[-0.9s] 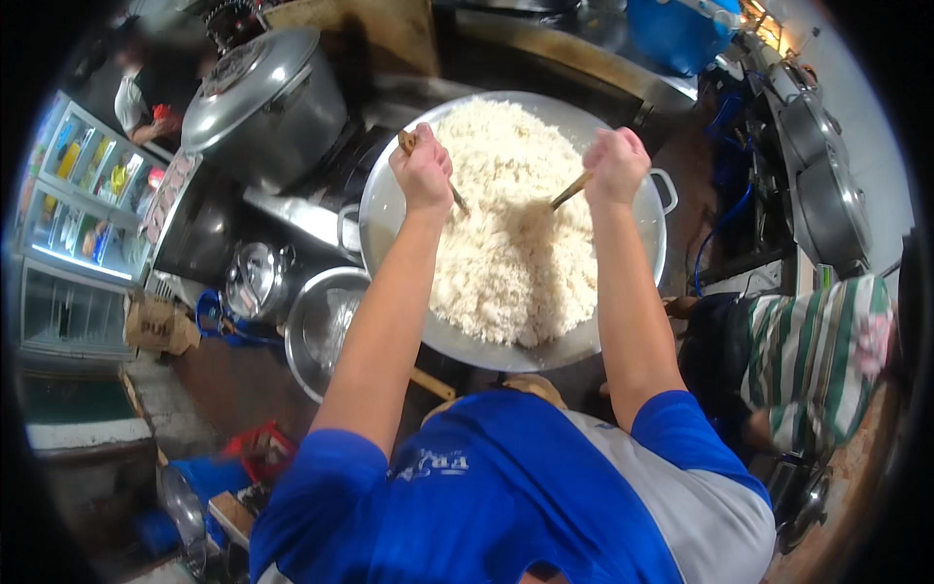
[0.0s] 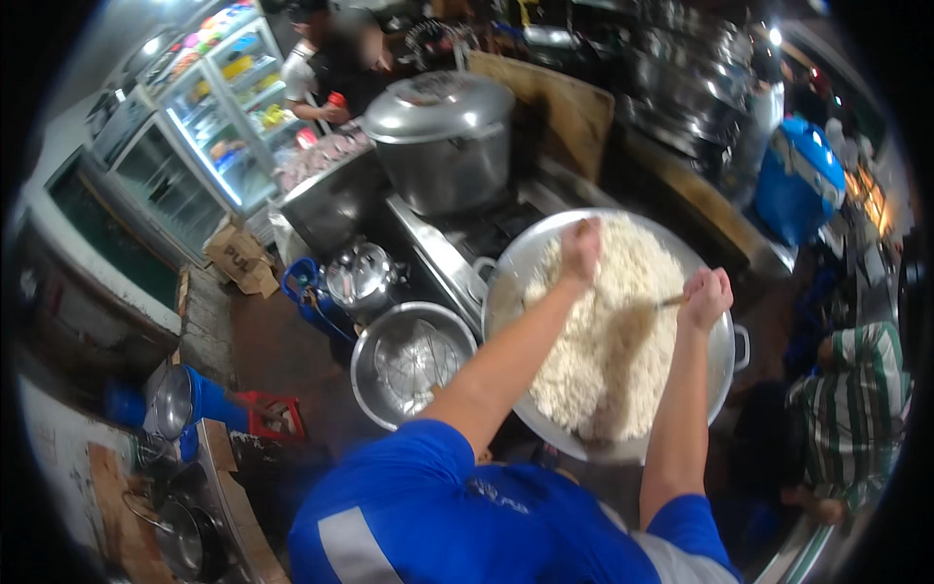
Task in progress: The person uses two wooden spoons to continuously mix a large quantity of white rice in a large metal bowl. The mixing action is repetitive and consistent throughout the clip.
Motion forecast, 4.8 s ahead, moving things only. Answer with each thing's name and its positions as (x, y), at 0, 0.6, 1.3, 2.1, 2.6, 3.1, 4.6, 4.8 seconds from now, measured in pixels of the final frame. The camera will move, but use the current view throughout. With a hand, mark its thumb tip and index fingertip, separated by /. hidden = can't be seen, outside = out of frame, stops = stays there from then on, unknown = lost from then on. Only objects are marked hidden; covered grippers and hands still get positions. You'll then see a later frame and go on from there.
long wooden spoon: (593, 285) (492, 258) (567, 249) (601, 261) (556, 310) (596, 234) (547, 234) (560, 267)
long wooden spoon: (671, 302) (731, 358) (727, 311) (687, 285) (674, 362) (676, 266) (621, 244) (595, 277)
left hand: (593, 213)/(595, 238) (491, 159)/(477, 190) (556, 88)/(547, 118) (615, 134)/(606, 164) (544, 227)/(542, 252) (588, 64)/(586, 88) (548, 139)/(548, 177) (570, 220)/(570, 237)
right hand: (707, 271)/(708, 284) (789, 278)/(791, 288) (785, 215)/(790, 227) (714, 196)/(716, 208) (733, 321)/(732, 330) (709, 130)/(713, 144) (615, 159)/(618, 177) (589, 238)/(594, 249)

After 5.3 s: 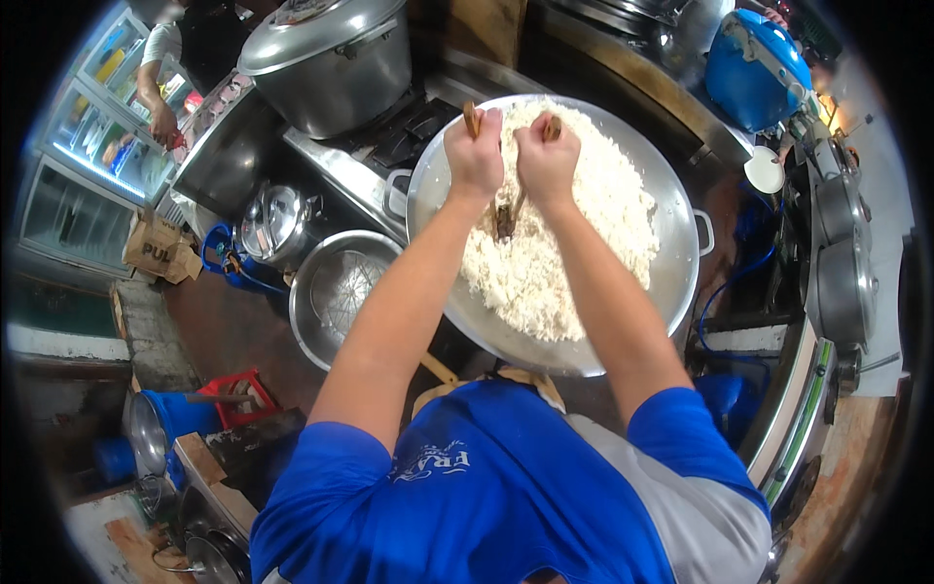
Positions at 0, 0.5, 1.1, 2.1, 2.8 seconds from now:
long wooden spoon: (486, 182) (485, 200) (496, 136) (559, 127) (558, 166)
long wooden spoon: (524, 187) (538, 189) (592, 131) (608, 159) (609, 183)
left hand: (485, 100)/(488, 129) (489, 104)/(486, 130) (489, 39)/(488, 74) (560, 29)/(555, 58) (546, 173)/(535, 151)
right hand: (524, 121)/(533, 136) (548, 115)/(551, 126) (609, 48)/(613, 64) (595, 95)/(609, 103) (656, 317)/(668, 311)

